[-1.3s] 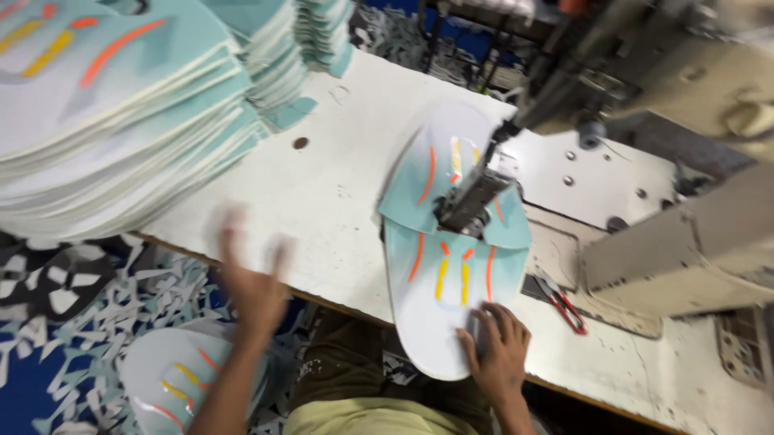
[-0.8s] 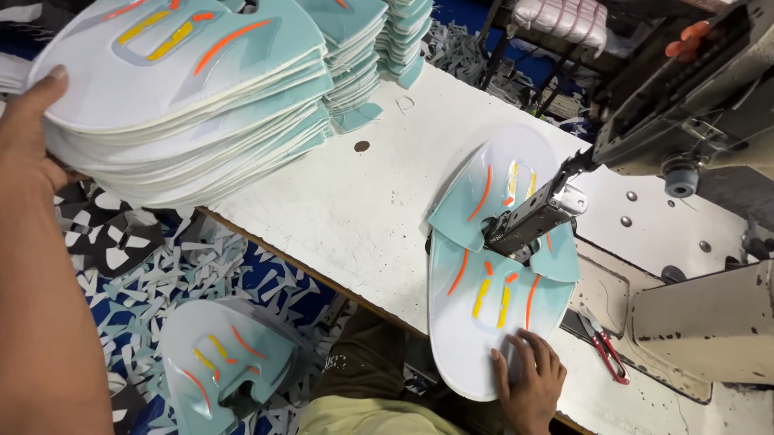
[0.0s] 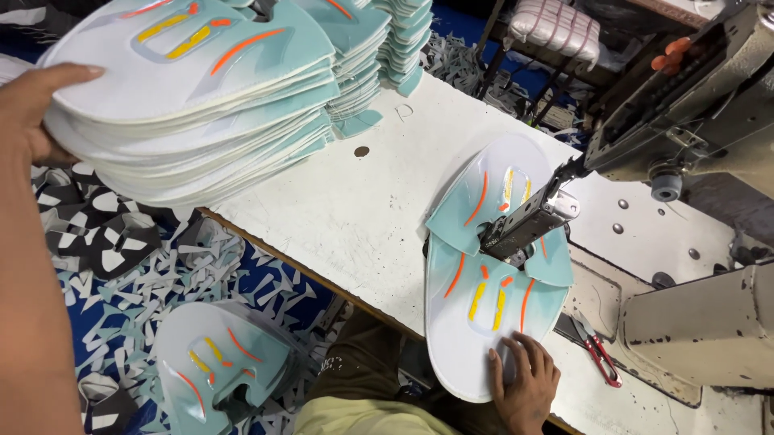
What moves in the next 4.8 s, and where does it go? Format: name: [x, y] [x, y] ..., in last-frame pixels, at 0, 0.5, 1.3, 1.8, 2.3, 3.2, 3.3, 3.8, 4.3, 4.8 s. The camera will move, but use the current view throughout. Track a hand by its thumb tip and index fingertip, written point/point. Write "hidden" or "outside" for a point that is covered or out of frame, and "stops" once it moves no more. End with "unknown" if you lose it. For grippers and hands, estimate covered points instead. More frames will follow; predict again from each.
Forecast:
stack of teal and white shoe uppers: [187, 58] [192, 59] [188, 53] [196, 52] [306, 254] [391, 222] [396, 221] [402, 238] [512, 321] [527, 298]
left hand: [99, 71]/[78, 85] [107, 74]/[65, 98] [86, 66]/[78, 83] [97, 78]/[96, 80] [265, 342]/[217, 308] [362, 284]/[361, 240] [362, 285]/[361, 243] [364, 312]/[360, 275] [479, 344]/[454, 312] [472, 307]/[435, 277]
right hand: [492, 354]/[508, 340] [496, 349]/[510, 337] [494, 346]/[508, 335] [495, 345]/[509, 332] [401, 293]/[368, 275] [453, 281]/[453, 247] [454, 283]/[452, 250] [459, 311]/[463, 266] [578, 381]/[552, 357] [583, 354]/[578, 337]

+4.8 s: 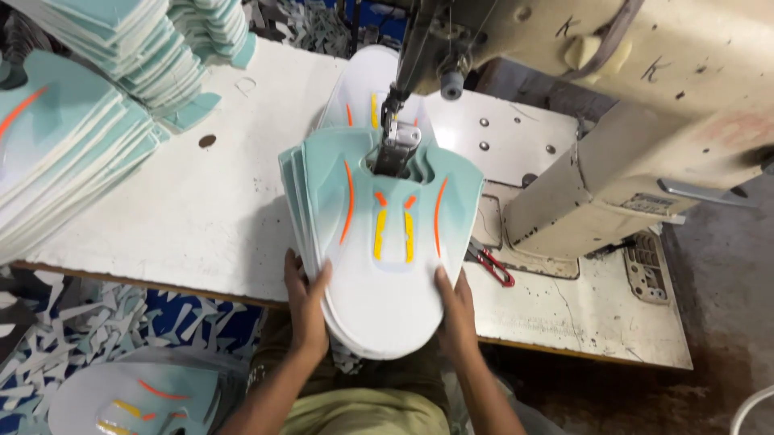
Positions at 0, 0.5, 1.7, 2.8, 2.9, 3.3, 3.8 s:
stack of teal and white shoe uppers: [387, 242] [375, 230] [382, 238] stops
teal and white shoe upper: [366, 99] [366, 99] [350, 99] [307, 115] stops
red-handled thread snips: [491, 265] [491, 265] [476, 252] [484, 255] stops
left hand: [327, 268]/[299, 253] [333, 278]/[298, 236] [333, 114]/[315, 98] [245, 191]/[205, 175] [249, 189]/[209, 176] [260, 186]/[221, 174] [265, 188]/[220, 174]
right hand: [440, 274]/[446, 261] [362, 261]/[381, 199] [475, 258]/[487, 243] [470, 219]/[477, 206] [450, 164]/[451, 151] [428, 127]/[412, 120] [414, 127]/[407, 127]

